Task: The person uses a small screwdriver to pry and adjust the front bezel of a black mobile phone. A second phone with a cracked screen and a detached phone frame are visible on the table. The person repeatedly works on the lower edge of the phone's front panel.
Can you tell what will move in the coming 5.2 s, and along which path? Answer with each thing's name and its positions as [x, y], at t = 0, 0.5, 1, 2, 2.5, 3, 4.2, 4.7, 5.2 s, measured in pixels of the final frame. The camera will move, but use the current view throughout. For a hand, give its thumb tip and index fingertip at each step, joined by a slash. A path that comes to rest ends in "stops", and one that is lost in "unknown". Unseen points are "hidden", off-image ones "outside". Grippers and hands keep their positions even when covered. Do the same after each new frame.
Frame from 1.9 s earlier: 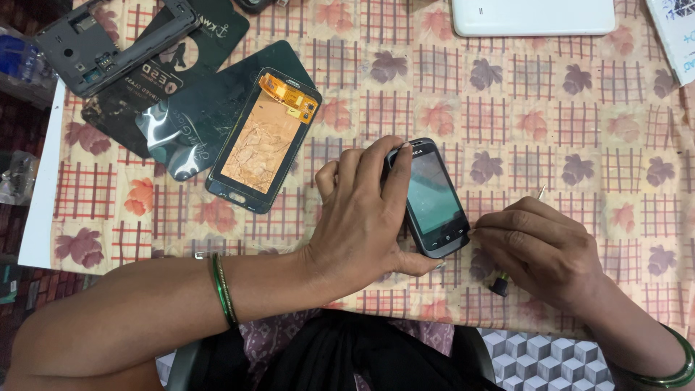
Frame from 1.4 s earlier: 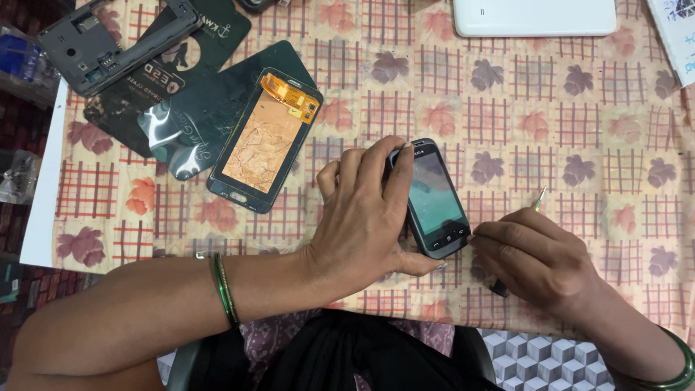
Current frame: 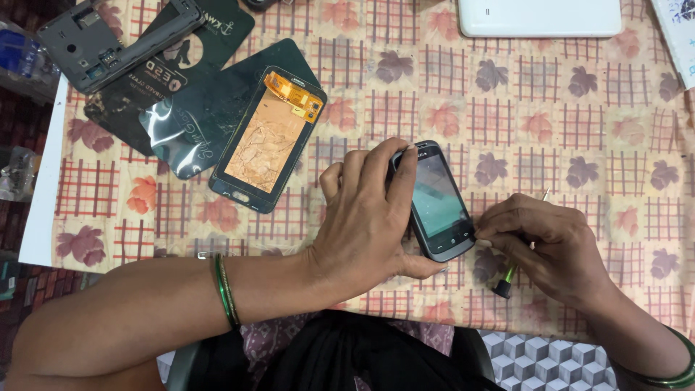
left hand: [433, 283]/[407, 156] [437, 284]/[411, 157] [434, 281]/[410, 156] [427, 274]/[406, 148] [440, 279]/[405, 155] [448, 280]/[407, 155] [443, 281]/[407, 154] [436, 284]/[407, 155] [440, 280]/[407, 154]
right hand: [489, 238]/[484, 232] [485, 239]/[480, 233] [486, 243]/[479, 235] [475, 265]/[467, 244] [498, 239]/[491, 234] [497, 235]/[487, 228] [490, 237]/[489, 223] [483, 249]/[480, 230] [486, 246]/[483, 234]

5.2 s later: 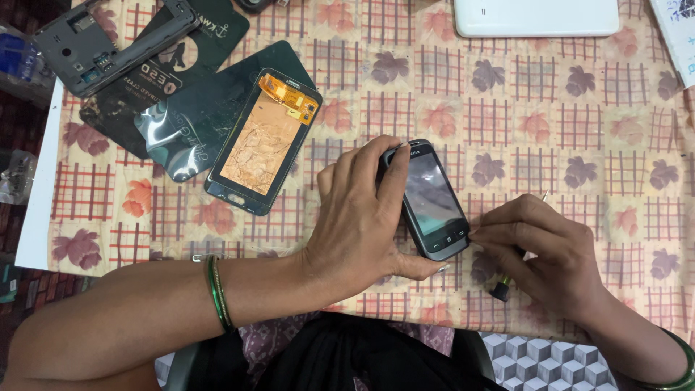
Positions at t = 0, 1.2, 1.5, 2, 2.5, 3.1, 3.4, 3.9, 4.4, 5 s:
left hand: [437, 280]/[402, 154] [431, 266]/[395, 147] [432, 267]/[396, 147] [439, 266]/[398, 147] [438, 268]/[396, 147] [436, 266]/[396, 147] [435, 268]/[396, 148] [437, 266]/[397, 147] [436, 267]/[396, 147] [420, 263]/[387, 140]
right hand: [482, 246]/[479, 234] [474, 240]/[474, 224] [473, 238]/[474, 225] [473, 240]/[474, 227] [471, 237]/[474, 228] [479, 240]/[477, 224] [474, 238]/[476, 226] [475, 242]/[476, 228] [482, 236]/[481, 222] [485, 246]/[479, 232]

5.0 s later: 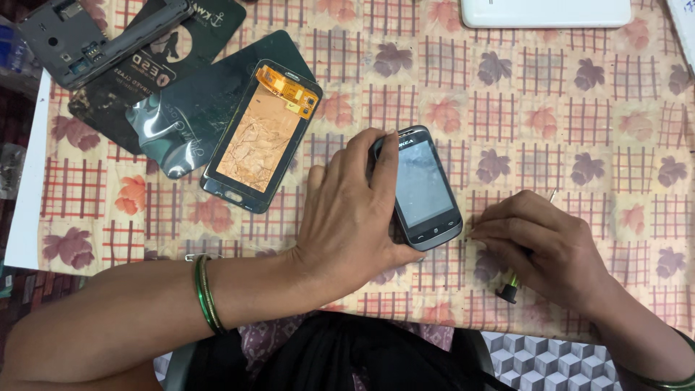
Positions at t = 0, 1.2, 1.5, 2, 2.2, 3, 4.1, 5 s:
right hand: [484, 245]/[478, 231] [493, 239]/[487, 226] [491, 236]/[490, 223] [491, 228]/[492, 214] [489, 227]/[491, 202] [488, 225]/[481, 216] [480, 233]/[477, 219] [483, 223]/[480, 216]

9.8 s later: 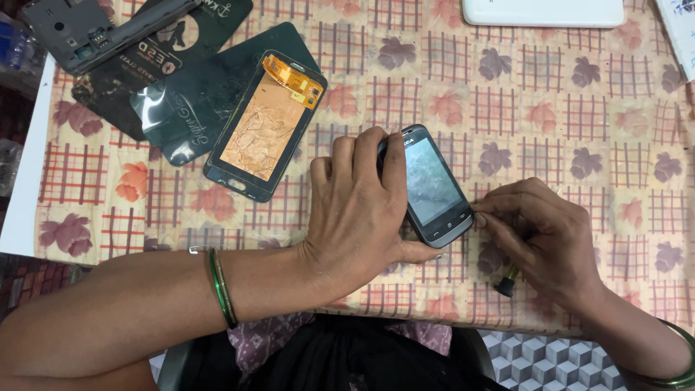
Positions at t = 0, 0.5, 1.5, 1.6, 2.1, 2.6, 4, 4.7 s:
green and black screwdriver: [529, 241] [529, 241] [529, 241] [529, 241] [529, 241] [529, 241] [577, 243] [575, 263]
left hand: [432, 263]/[393, 143] [433, 262]/[392, 141] [431, 265]/[392, 141] [431, 265]/[392, 141] [435, 266]/[394, 142] [433, 262]/[392, 140] [420, 259]/[392, 137] [418, 259]/[394, 137]
right hand: [484, 220]/[483, 209] [485, 221]/[488, 213] [478, 226]/[482, 212] [475, 224]/[481, 212] [473, 222]/[479, 216] [515, 206]/[510, 205] [537, 221]/[535, 199] [510, 242]/[538, 224]

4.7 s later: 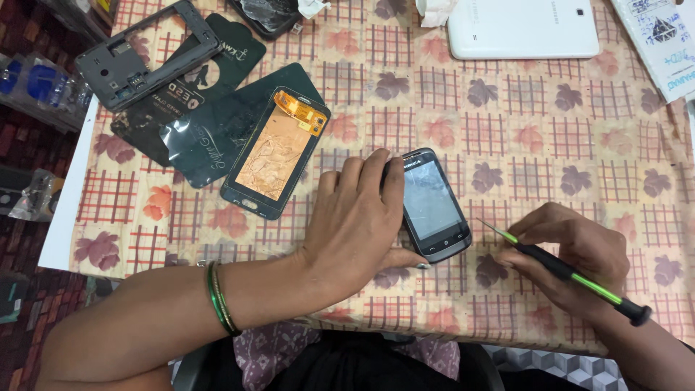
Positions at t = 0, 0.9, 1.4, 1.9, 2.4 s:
black mobile phone: [430, 205] [425, 206] [425, 204] [447, 216] [440, 216]
green and black screwdriver: [563, 270] [559, 248] [547, 276] [531, 293] [535, 275]
left hand: [417, 272]/[390, 162] [428, 320]/[425, 256] [425, 317]/[430, 258] [419, 304]/[406, 260] [424, 279]/[400, 225]
right hand: [502, 254]/[526, 236] [515, 234]/[521, 227] [498, 255]/[506, 243] [492, 259]/[497, 255] [486, 242]/[496, 239]

